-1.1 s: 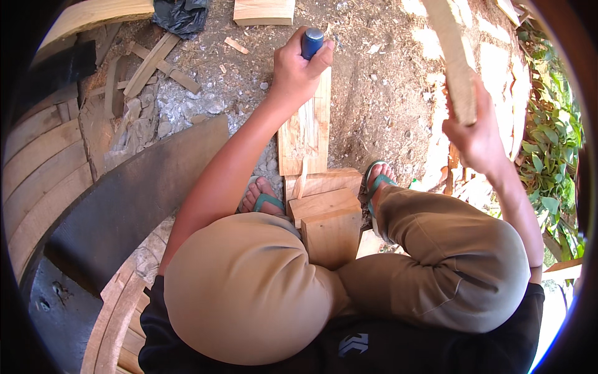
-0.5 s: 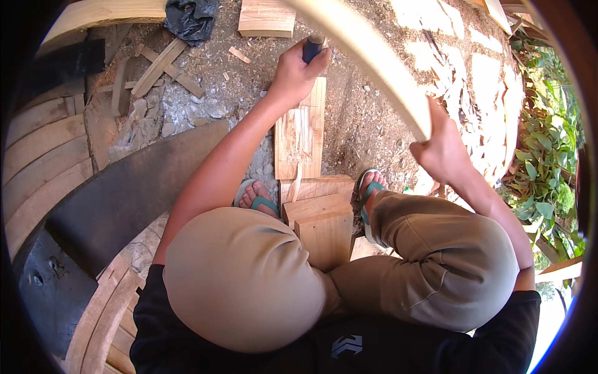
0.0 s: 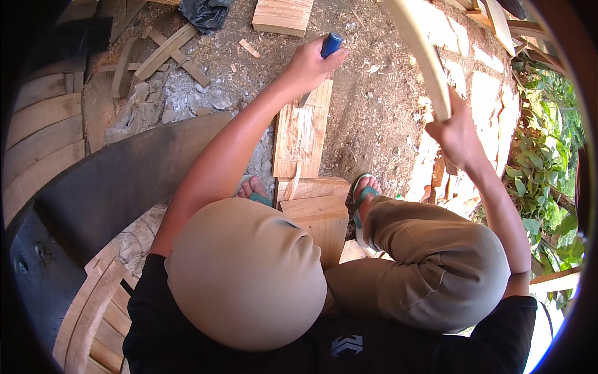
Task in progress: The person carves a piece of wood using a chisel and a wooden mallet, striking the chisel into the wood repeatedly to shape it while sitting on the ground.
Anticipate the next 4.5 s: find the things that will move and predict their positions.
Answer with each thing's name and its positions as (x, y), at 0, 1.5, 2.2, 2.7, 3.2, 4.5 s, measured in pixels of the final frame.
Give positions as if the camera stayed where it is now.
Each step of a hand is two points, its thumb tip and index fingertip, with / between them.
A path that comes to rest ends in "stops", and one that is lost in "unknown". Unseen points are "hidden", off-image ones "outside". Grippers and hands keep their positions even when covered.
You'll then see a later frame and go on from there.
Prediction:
blue-handled chisel: (329, 48) (331, 42) (329, 42) (314, 89) (301, 89) (313, 45)
long wooden stick mallet: (427, 58) (383, 50) (406, 31) (463, 47) (454, 82) (375, 62)
left hand: (346, 55)/(333, 64) (340, 47)/(330, 53) (340, 47)/(329, 56) (342, 43)/(335, 51) (322, 39)/(314, 48) (331, 48)/(318, 51)
right hand: (434, 126)/(430, 98) (430, 131)/(425, 106) (429, 111)/(424, 90) (450, 88)/(447, 74) (447, 105)/(441, 78) (416, 127)/(413, 116)

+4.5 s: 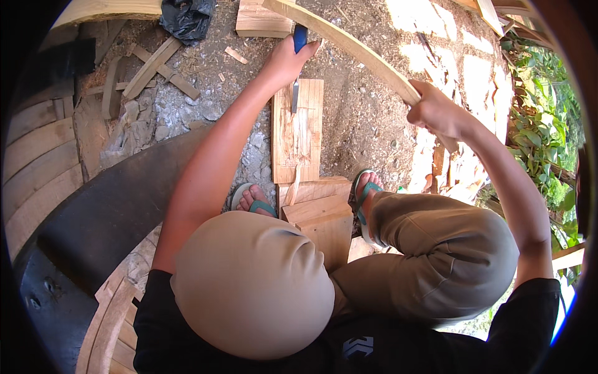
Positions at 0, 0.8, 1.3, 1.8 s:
blue-handled chisel: (299, 45) (299, 60) stops
long wooden stick mallet: (364, 56) (459, 90) (396, 32) (382, 27)
left hand: (318, 46)/(305, 50) (201, 219)/(200, 211) (205, 274)/(200, 265) (227, 291)/(227, 280)
right hand: (413, 119)/(408, 107) (449, 63)/(434, 69) (384, 13)/(381, 16) (360, 10)/(361, 19)

